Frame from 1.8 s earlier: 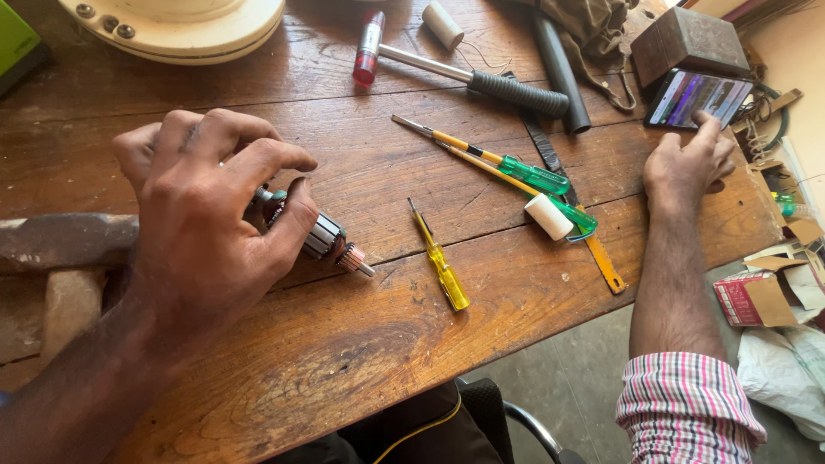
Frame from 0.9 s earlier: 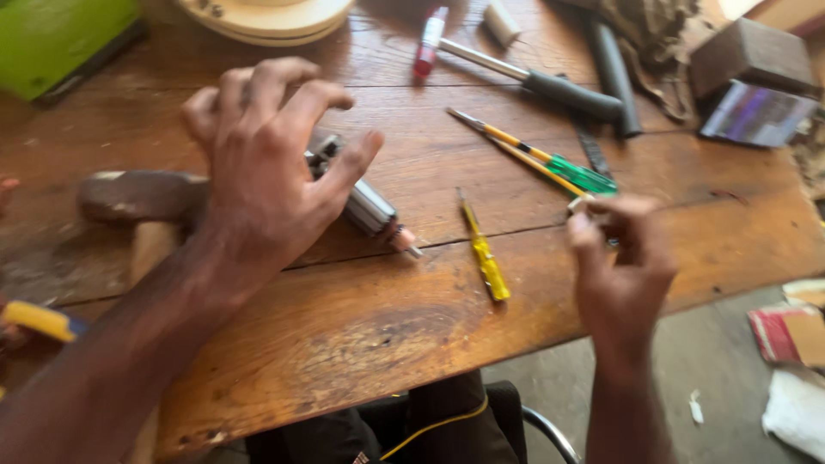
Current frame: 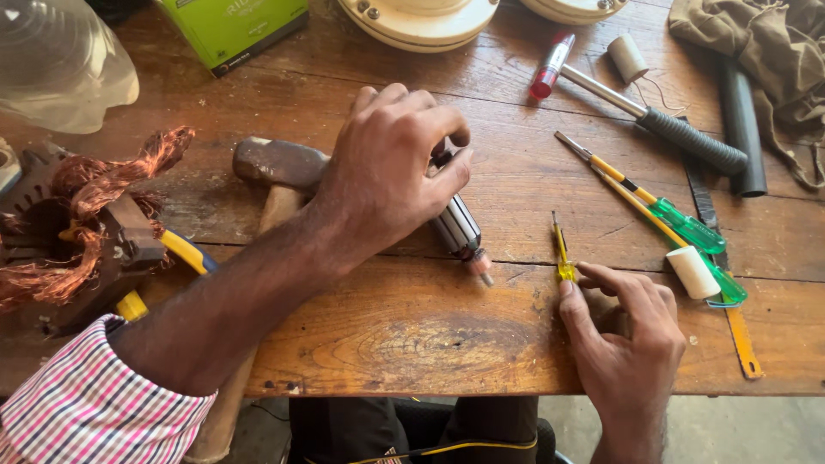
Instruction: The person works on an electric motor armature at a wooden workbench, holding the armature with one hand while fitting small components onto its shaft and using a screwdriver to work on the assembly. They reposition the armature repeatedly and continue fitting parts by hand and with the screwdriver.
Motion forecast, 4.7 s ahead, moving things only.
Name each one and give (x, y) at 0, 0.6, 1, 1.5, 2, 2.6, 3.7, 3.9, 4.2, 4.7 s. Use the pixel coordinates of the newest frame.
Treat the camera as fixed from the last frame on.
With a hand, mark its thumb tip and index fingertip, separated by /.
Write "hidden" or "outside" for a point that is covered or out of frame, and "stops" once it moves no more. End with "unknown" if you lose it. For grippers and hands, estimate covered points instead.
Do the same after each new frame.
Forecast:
motor armature with copper commutator: (451, 220) (447, 231) (446, 232) (451, 235) (446, 232) (448, 228) (428, 222) (430, 225) (434, 222) (426, 211)
small yellow tester screwdriver: (565, 264) (565, 264) (565, 264) (565, 264) (555, 294) (533, 297) stops
left hand: (468, 160)/(455, 147) (459, 175)/(463, 154) (454, 178)/(454, 160) (451, 182)/(459, 157) (449, 181)/(453, 156) (450, 177)/(463, 153) (433, 171)/(440, 155) (425, 167)/(435, 155) (426, 161)/(437, 146) (416, 152)/(428, 134)
right hand: (569, 287)/(588, 264) (746, 295)/(761, 284) (727, 313)/(737, 294) (584, 276)/(590, 255) (551, 260)/(548, 238) (497, 264)/(501, 249) (438, 265)/(451, 204) (443, 270)/(460, 206) (442, 269)/(462, 204) (434, 269)/(446, 201)

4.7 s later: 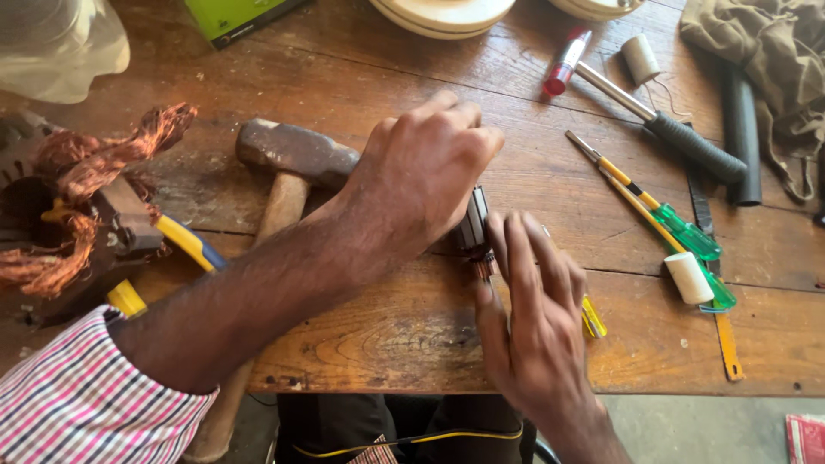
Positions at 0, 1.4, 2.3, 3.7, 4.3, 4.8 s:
motor armature with copper commutator: (472, 219) (478, 224) (481, 225) (448, 236) (467, 233) (500, 227)
small brown rectangular piece: hidden hidden hidden hidden (511, 244) (539, 227)
left hand: (466, 159)/(480, 142) (473, 156)/(485, 147) (490, 164)/(477, 145) (457, 165)/(451, 144) (469, 169)/(457, 157) (505, 175)/(494, 154)
right hand: (487, 281)/(508, 216) (493, 303)/(517, 233) (494, 290)/(525, 224) (467, 201)/(476, 203) (519, 253)/(527, 252) (538, 245)/(561, 234)

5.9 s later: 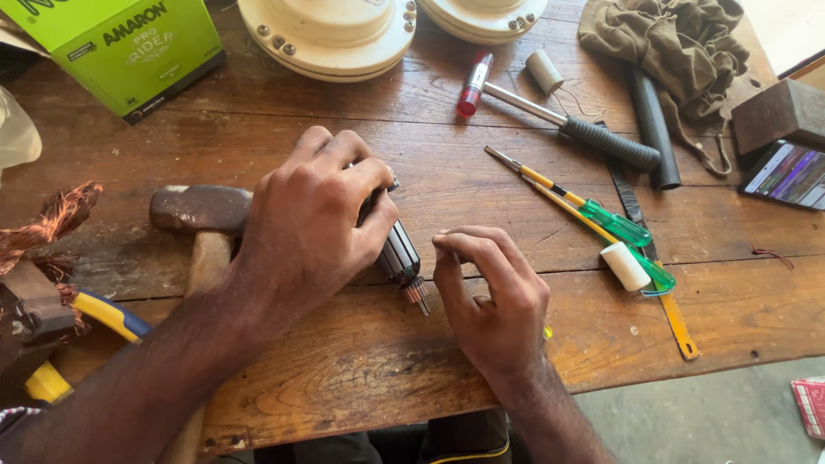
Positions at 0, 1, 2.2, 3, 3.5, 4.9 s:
motor armature with copper commutator: (397, 249) (395, 255) (386, 252) (375, 250) (368, 248) (367, 254)
left hand: (391, 197)/(380, 182) (387, 204)/(377, 186) (388, 198)/(361, 168) (320, 147)/(323, 167) (321, 158)/(312, 155) (370, 191)/(353, 171)
right hand: (442, 252)/(444, 235) (438, 257)/(435, 233) (423, 260)/(427, 242) (417, 256)/(423, 244) (404, 255)/(406, 242) (410, 258)/(414, 244)

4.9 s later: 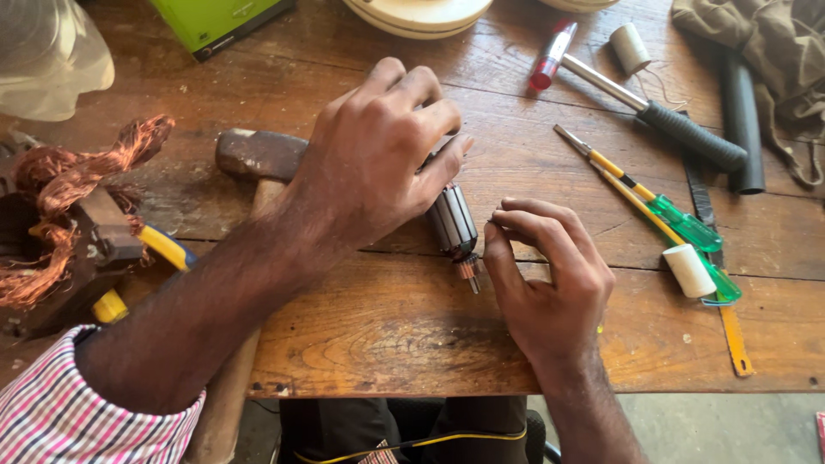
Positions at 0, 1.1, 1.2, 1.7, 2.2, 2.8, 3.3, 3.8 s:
motor armature with copper commutator: (450, 218) (443, 235) (444, 240) (445, 213) (454, 226) (441, 225) (452, 225) (451, 228)
small yellow tester screwdriver: hidden (572, 299) (577, 300) (544, 296) (533, 311) (557, 327) (561, 298) (551, 323)
left hand: (464, 150)/(448, 127) (475, 193)/(457, 137) (482, 220)/(473, 147) (479, 204)/(473, 142) (479, 213)/(476, 152) (459, 228)/(459, 160) (466, 285)/(479, 192) (467, 290)/(480, 192)
right hand: (495, 227)/(504, 213) (569, 313)/(595, 286) (570, 312)/(596, 285) (548, 298)/(578, 292) (538, 313)/(571, 304) (541, 318)/(568, 304) (530, 297)/(544, 277) (513, 302)/(526, 278)

